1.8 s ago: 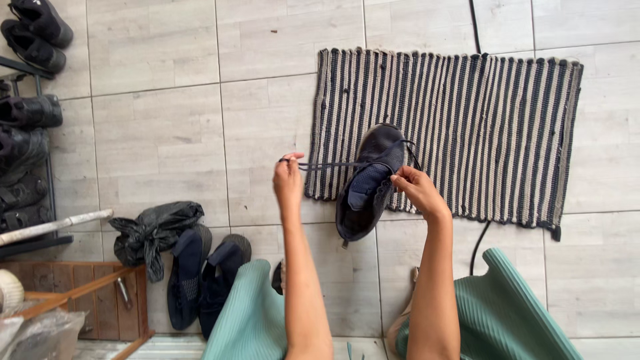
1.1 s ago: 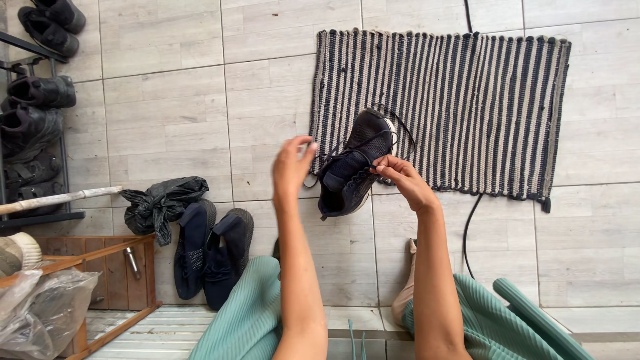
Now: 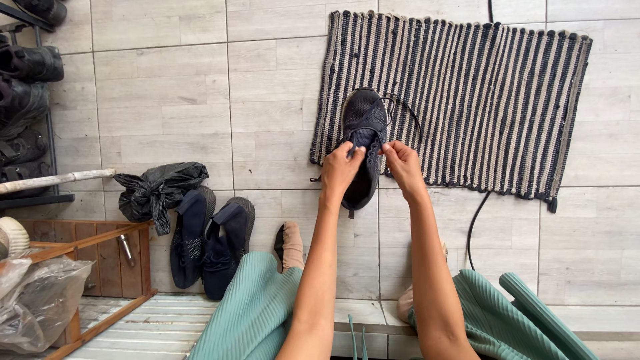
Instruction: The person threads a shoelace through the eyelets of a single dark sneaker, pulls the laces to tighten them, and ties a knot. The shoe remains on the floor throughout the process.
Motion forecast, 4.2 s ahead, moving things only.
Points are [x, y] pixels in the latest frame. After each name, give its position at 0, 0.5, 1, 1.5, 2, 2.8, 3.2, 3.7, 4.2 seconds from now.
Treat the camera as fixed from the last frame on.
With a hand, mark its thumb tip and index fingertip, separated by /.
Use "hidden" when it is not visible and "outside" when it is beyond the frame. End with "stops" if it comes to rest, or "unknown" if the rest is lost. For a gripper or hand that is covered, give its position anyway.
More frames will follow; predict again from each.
dark navy lace-up sneaker: [363, 145] [361, 144] [360, 159] [349, 151] [348, 151] [353, 158] [346, 159] [338, 160] [347, 166]
dark shoelace: [370, 132] [361, 146] [383, 154] [376, 146] [379, 148] [366, 155] [361, 154] [362, 145] [367, 151]
striped woven mat: [450, 105] [450, 105] [450, 105] [450, 105] [450, 105] [448, 104] [454, 100] [466, 82] [463, 80]
left hand: [361, 151]/[353, 156] [367, 156]/[359, 154] [355, 147]/[352, 150] [343, 148]/[342, 156] [339, 166]/[335, 173] [333, 148]/[332, 135] [329, 152]/[330, 138] [325, 152]/[326, 139] [334, 157]/[328, 150]
right hand: [386, 146]/[381, 155] [343, 176]/[345, 176] [422, 167]/[428, 174] [345, 160]/[356, 142] [347, 153]/[356, 135] [382, 169]/[384, 139] [372, 150]/[396, 123] [391, 124]/[423, 103] [400, 127]/[424, 109]

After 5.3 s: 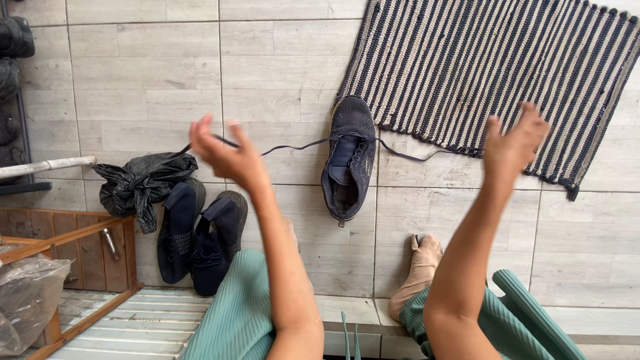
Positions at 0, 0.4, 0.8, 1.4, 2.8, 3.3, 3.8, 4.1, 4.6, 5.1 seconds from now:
dark shoelace: [351, 136] [353, 134] [353, 137] [355, 139] [353, 152] [347, 137] [352, 142] [347, 156] [340, 154] [354, 193]
left hand: [232, 121]/[210, 117] [346, 138]/[338, 131] [340, 141]/[333, 141] [335, 141]/[327, 141] [332, 139]/[323, 128] [332, 147]/[322, 137] [338, 148]/[338, 132] [321, 112]/[334, 109] [279, 109]/[299, 91] [314, 132]/[348, 122]
right hand: [493, 120]/[522, 108] [354, 147]/[361, 128] [364, 145]/[369, 147] [377, 142]/[379, 150] [381, 147]/[389, 144] [354, 143]/[369, 138] [370, 142]/[371, 142] [376, 156]/[375, 167] [364, 165]/[368, 160] [395, 149]/[389, 176]

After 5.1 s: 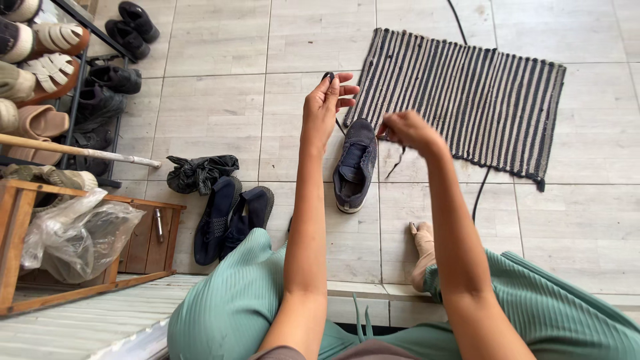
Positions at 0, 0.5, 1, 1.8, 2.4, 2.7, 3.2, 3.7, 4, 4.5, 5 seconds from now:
dark navy lace-up sneaker: [355, 165] [355, 165] [355, 165] [355, 165] [355, 165] [342, 161] [343, 163] stops
dark shoelace: [358, 138] [403, 95] [366, 78] [381, 48] [353, 105] [348, 94] [366, 131] [364, 131] [367, 131] [371, 136] [381, 174]
left hand: [334, 76]/[352, 78] [402, 90]/[411, 101] [356, 81]/[371, 87] outside [304, 92]/[310, 88] [331, 157]/[326, 150] [336, 147]/[335, 141] [341, 146]/[341, 145] stops
right hand: [383, 117]/[382, 138] [403, 71]/[401, 73] [381, 38]/[385, 34] [400, 13]/outside [353, 63]/[350, 82] [359, 127]/[350, 133] [344, 154]/[356, 146] [356, 159]/[360, 153] [354, 159]/[358, 153] [355, 152]/[359, 154] [345, 157]/[356, 156]

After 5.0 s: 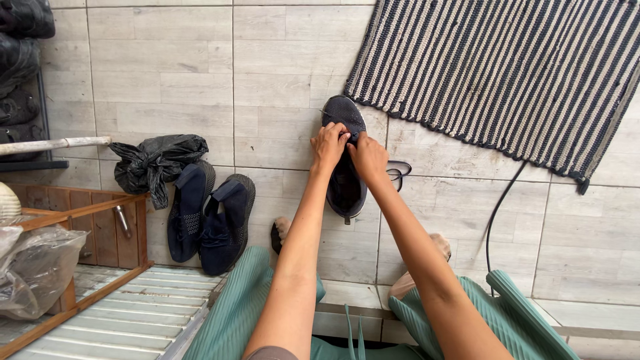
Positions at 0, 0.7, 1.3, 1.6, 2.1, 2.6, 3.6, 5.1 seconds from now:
dark shoelace: [392, 170] [391, 166] [392, 169] [393, 169] [384, 149] [347, 125] [354, 140] [384, 139]
left hand: [349, 134]/[345, 133] [343, 138]/[346, 137] [349, 141]/[342, 141] [345, 131]/[349, 135] [329, 130]/[334, 131] [346, 159]/[330, 144] [328, 144]/[323, 144] [355, 133]/[351, 129]
right hand: [348, 144]/[362, 142] [345, 144]/[365, 140] [354, 146]/[367, 143] [353, 147]/[362, 146] [360, 150]/[365, 159] [356, 140]/[364, 134] [349, 173]/[347, 175] [361, 142]/[371, 140]

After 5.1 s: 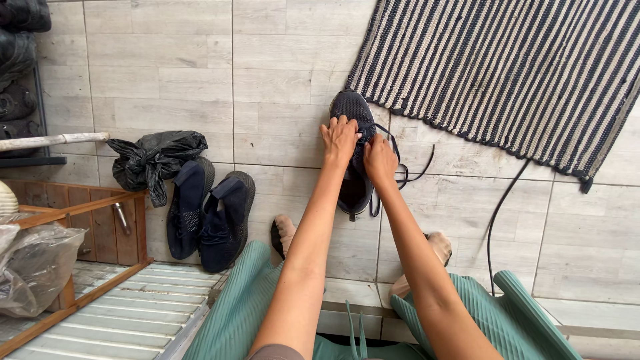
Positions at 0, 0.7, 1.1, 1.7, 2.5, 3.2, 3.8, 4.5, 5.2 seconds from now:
dark shoelace: [388, 140] [392, 154] [393, 157] [389, 159] [377, 145] [361, 141] [397, 297] hidden [449, 359]
left hand: [359, 134]/[354, 130] [344, 130]/[347, 132] [342, 130]/[345, 128] [347, 155]/[331, 139] [347, 149]/[330, 128] [319, 83]/[334, 93] [402, 227]/[409, 164] unknown
right hand: [364, 143]/[375, 141] [354, 147]/[370, 143] [356, 145]/[370, 142] [346, 149]/[348, 148] [341, 155]/[349, 164] [382, 144]/[388, 151] [442, 265]/[454, 251] unknown

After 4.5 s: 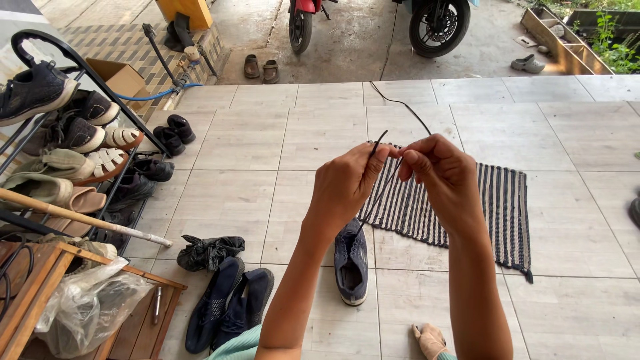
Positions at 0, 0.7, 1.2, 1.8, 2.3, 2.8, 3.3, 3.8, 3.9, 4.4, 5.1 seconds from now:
dark navy lace-up sneaker: [351, 260] [351, 260] [351, 260] [351, 260] [370, 255] [366, 258] [369, 256] [367, 258] stops
dark shoelace: [380, 190] [381, 188] [381, 187] [375, 235] [376, 247] [369, 250] [371, 247] [367, 248] stops
left hand: [388, 150]/[391, 156] [396, 154]/[400, 166] [394, 198]/[382, 197] [313, 217]/[320, 205] [370, 251]/[369, 237] [358, 251]/[355, 244] [367, 252]/[366, 239] [364, 258]/[360, 239] stops
right hand: [408, 152]/[403, 157] [373, 195]/[373, 199] [382, 174]/[374, 180] [412, 191]/[424, 192] [379, 252]/[382, 244] [377, 257]/[382, 259] [377, 249]/[379, 247] [371, 252]/[373, 249] [370, 252]/[373, 250] [369, 253]/[370, 253] [369, 252]/[369, 258]

